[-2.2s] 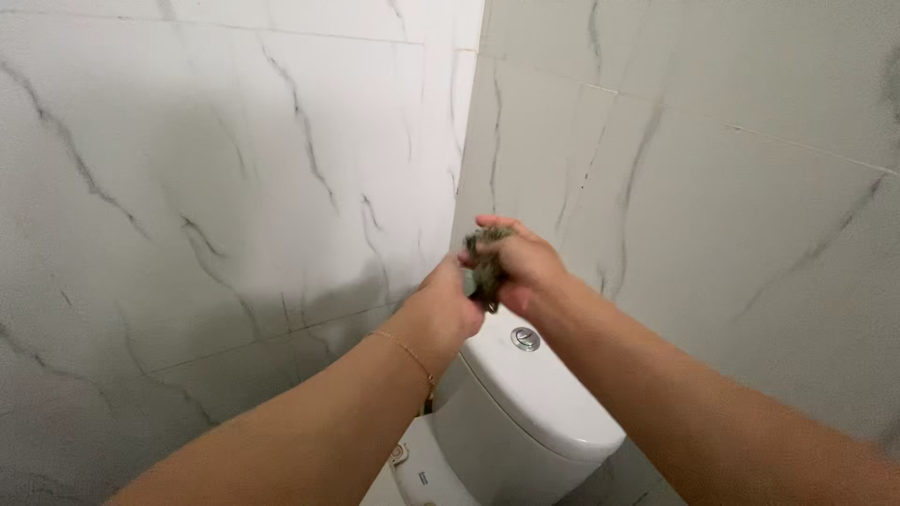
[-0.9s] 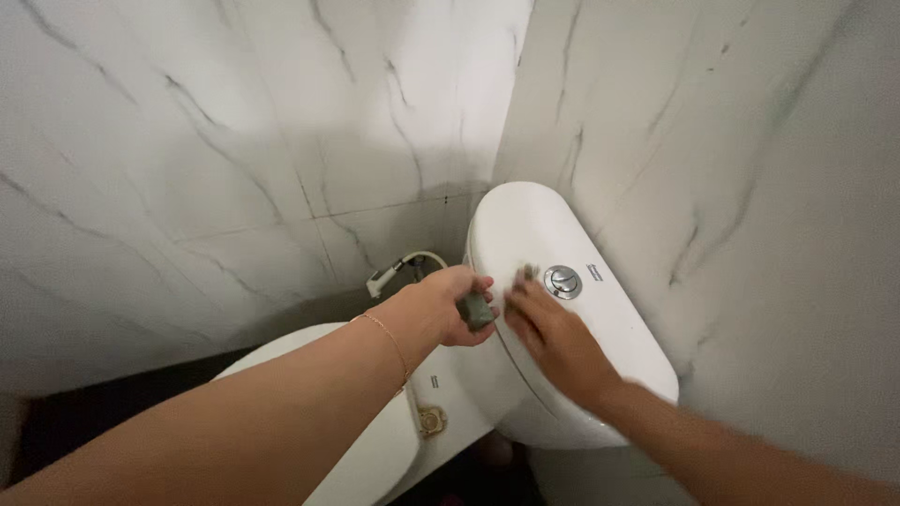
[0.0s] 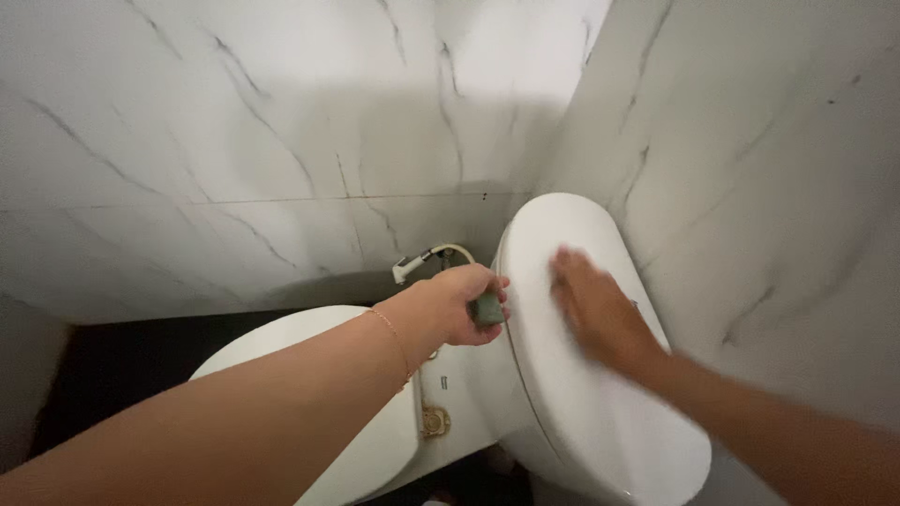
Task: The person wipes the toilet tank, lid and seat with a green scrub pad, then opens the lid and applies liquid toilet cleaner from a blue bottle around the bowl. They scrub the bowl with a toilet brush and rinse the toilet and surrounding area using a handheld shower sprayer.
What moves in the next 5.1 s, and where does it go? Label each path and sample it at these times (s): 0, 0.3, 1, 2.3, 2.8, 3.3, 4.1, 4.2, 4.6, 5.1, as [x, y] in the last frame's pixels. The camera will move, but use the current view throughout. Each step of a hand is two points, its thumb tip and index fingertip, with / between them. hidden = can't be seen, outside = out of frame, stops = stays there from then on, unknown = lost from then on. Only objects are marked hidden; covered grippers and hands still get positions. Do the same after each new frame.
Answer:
green scrub pad: hidden hidden hidden hidden [589, 431] [615, 319] [662, 358] [657, 351] [582, 293] [563, 230]
small green soap bar: [487, 309] [470, 318] [445, 342] [396, 325] [441, 351] [495, 294] [498, 346] [494, 342] hidden hidden
left hand: [504, 281]/[501, 293] [485, 290]/[486, 297] [451, 315]/[461, 312] [411, 299]/[417, 300] [460, 325]/[464, 334] [517, 279]/[509, 285] [540, 320]/[518, 339] [536, 321]/[516, 339] [516, 294]/[510, 298] [520, 288]/[503, 294]
right hand: [562, 294]/[559, 264] [517, 254]/[521, 218] [494, 345]/[491, 300] [523, 368]/[499, 308] [606, 503]/[594, 419] [607, 329]/[634, 303] [659, 320]/[649, 303] [653, 306]/[646, 295] [496, 275]/[490, 226] [557, 228]/[570, 206]

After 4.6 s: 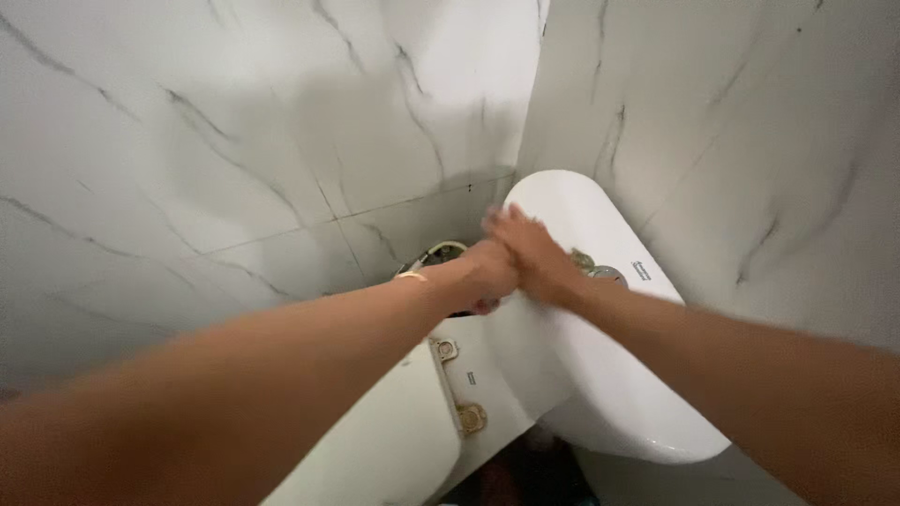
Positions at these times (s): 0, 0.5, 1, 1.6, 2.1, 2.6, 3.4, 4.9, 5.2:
green scrub pad: [581, 261] [550, 205] [590, 290] [538, 263] [558, 250] [579, 236] [594, 258] [538, 210] [584, 301]
small green soap bar: hidden hidden hidden hidden hidden hidden hidden [473, 302] [491, 295]
left hand: [518, 276]/[513, 280] [522, 269]/[506, 278] [521, 285]/[531, 261] [472, 286]/[471, 288] [478, 290]/[477, 298] [535, 301]/[566, 268] [504, 316]/[526, 279] [491, 277]/[490, 288] [511, 270]/[510, 282]
right hand: [495, 261]/[480, 215] [545, 204]/[553, 179] [608, 298]/[596, 270] [537, 269]/[541, 230] [486, 251]/[486, 218] [572, 252]/[580, 217] [582, 276]/[600, 251] [532, 235]/[543, 196] [592, 308]/[597, 269]

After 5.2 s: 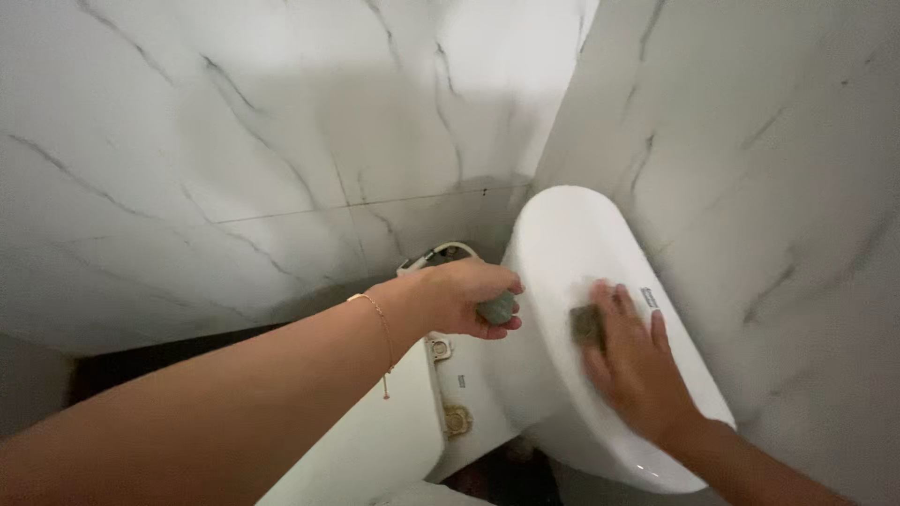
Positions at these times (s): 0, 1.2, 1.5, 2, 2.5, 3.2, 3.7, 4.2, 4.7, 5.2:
green scrub pad: [586, 326] [622, 266] [622, 291] [623, 332] [608, 306] [612, 333] [647, 349] [651, 345] [670, 364] [540, 251]
small green soap bar: [496, 308] [512, 319] [507, 325] [515, 325] [526, 335] [529, 335] [513, 331] [563, 310] [598, 297] [592, 292]
left hand: [520, 286]/[517, 297] [542, 299]/[536, 305] [535, 303]/[531, 313] [546, 306]/[539, 314] [554, 318]/[546, 326] [558, 316]/[550, 323] [542, 310]/[537, 318] [571, 294]/[574, 299] [590, 311]/[581, 279] [530, 227]/[572, 235]
right hand: [594, 335]/[604, 297] [612, 303]/[605, 298] [593, 323]/[598, 319] [628, 297]/[627, 308] [598, 332]/[597, 324] [607, 350]/[604, 341] [633, 288]/[628, 294] [627, 356]/[647, 342] [676, 345]/[664, 332] [544, 263]/[516, 237]

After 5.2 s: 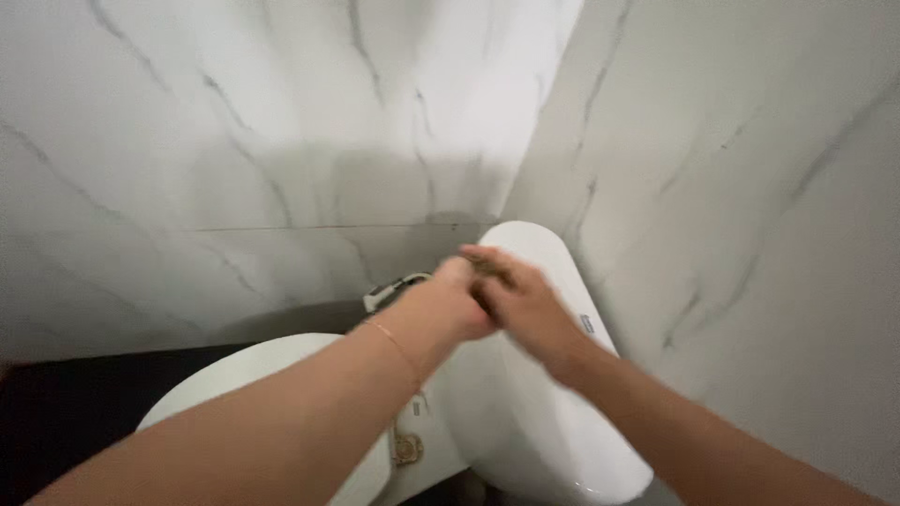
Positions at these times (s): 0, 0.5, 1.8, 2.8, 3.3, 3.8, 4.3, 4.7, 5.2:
green scrub pad: [485, 274] [371, 277] [350, 433] hidden hidden hidden [388, 365] [318, 363] [223, 360]
left hand: [480, 254]/[517, 265] [361, 254]/[395, 264] [161, 432]/[160, 419] [196, 421]/[206, 397] [205, 408]/[209, 385] [246, 459]/[234, 391] [242, 479]/[238, 392] [239, 489]/[234, 393] [245, 481]/[223, 388]
right hand: [484, 281]/[464, 258] [367, 251]/[372, 262] [341, 402]/[344, 406] [306, 472]/[310, 463] [217, 418]/[216, 390] [332, 410]/[336, 388] [384, 386]/[393, 370] [385, 338]/[400, 326] [237, 359]/[238, 351]

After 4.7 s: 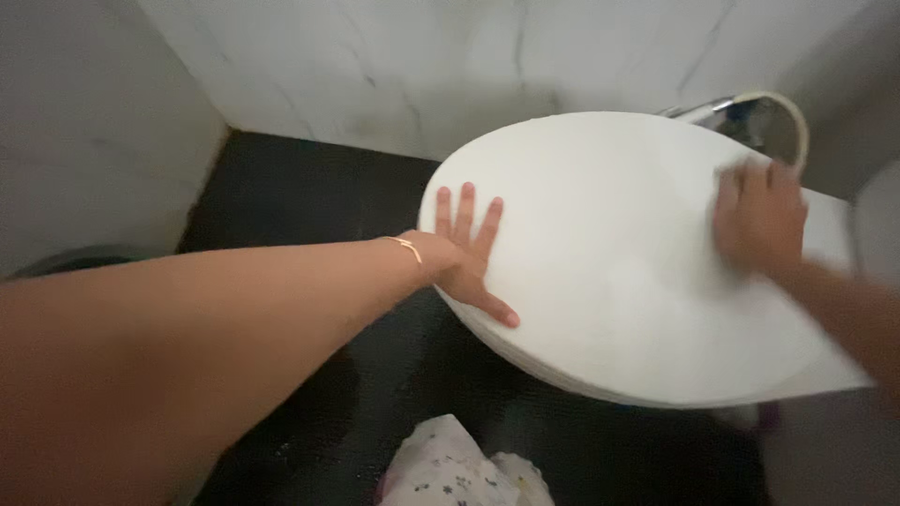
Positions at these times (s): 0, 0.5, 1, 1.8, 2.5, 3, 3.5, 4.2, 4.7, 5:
green scrub pad: [621, 191] [491, 155] hidden hidden hidden [783, 152] [819, 202] [886, 294] outside hidden
white toilet seat lid: [619, 256] [619, 256] [619, 256] [619, 256] [619, 256] [619, 256] [619, 256] [747, 158] outside outside
left hand: [512, 328]/[495, 206] [515, 321]/[484, 195] [453, 231]/[471, 203] [480, 201]/[472, 200] [554, 184]/[535, 173] [600, 278]/[585, 181] [577, 257]/[527, 169] [584, 137]/[566, 152] outside outside
right hand: [717, 183]/[732, 174] [515, 154]/[508, 147] [541, 135]/[549, 125] [548, 207]/[546, 182] [545, 236]/[546, 200] [765, 156]/[795, 142] [661, 275]/[652, 238] outside/[855, 262] outside outside

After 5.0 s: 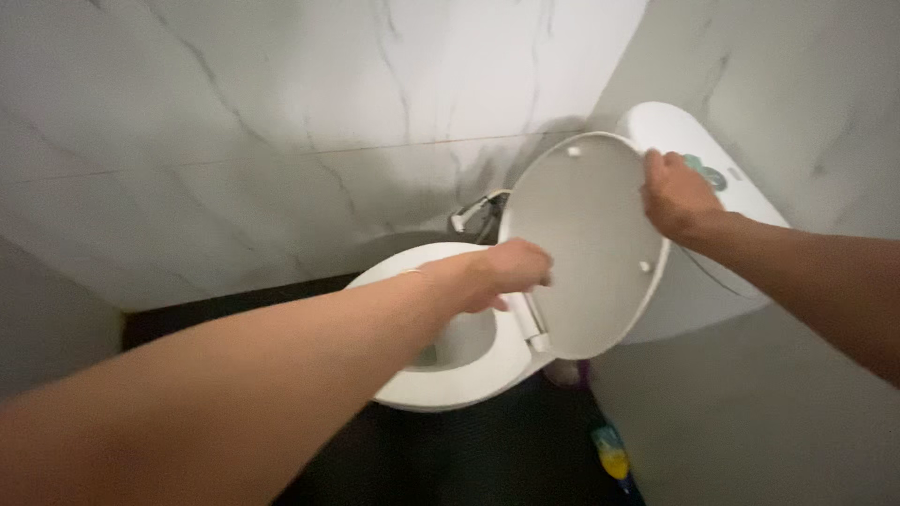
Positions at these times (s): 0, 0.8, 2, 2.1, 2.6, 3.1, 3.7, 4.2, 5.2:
green scrub pad: hidden hidden [642, 188] [642, 200] [651, 222] [643, 225] [655, 258] [601, 241] hidden
white toilet seat lid: [584, 246] [593, 255] [601, 244] [606, 241] [605, 242] [601, 249] [598, 257] stops
left hand: [553, 280]/[560, 270] [464, 248]/[467, 250] [536, 237]/[530, 243] [554, 233]/[548, 241] [570, 240]/[564, 248] [563, 246]/[557, 253] [538, 230]/[539, 257] [583, 206]/[600, 228] [446, 310]/[454, 314]
right hand: [649, 186]/[656, 173] [564, 177]/[567, 159] [637, 204]/[646, 187] [641, 213]/[645, 187] [640, 222]/[645, 232] [638, 238]/[652, 217] [643, 241]/[648, 240] [599, 230]/[606, 211] [537, 348]/[531, 341]

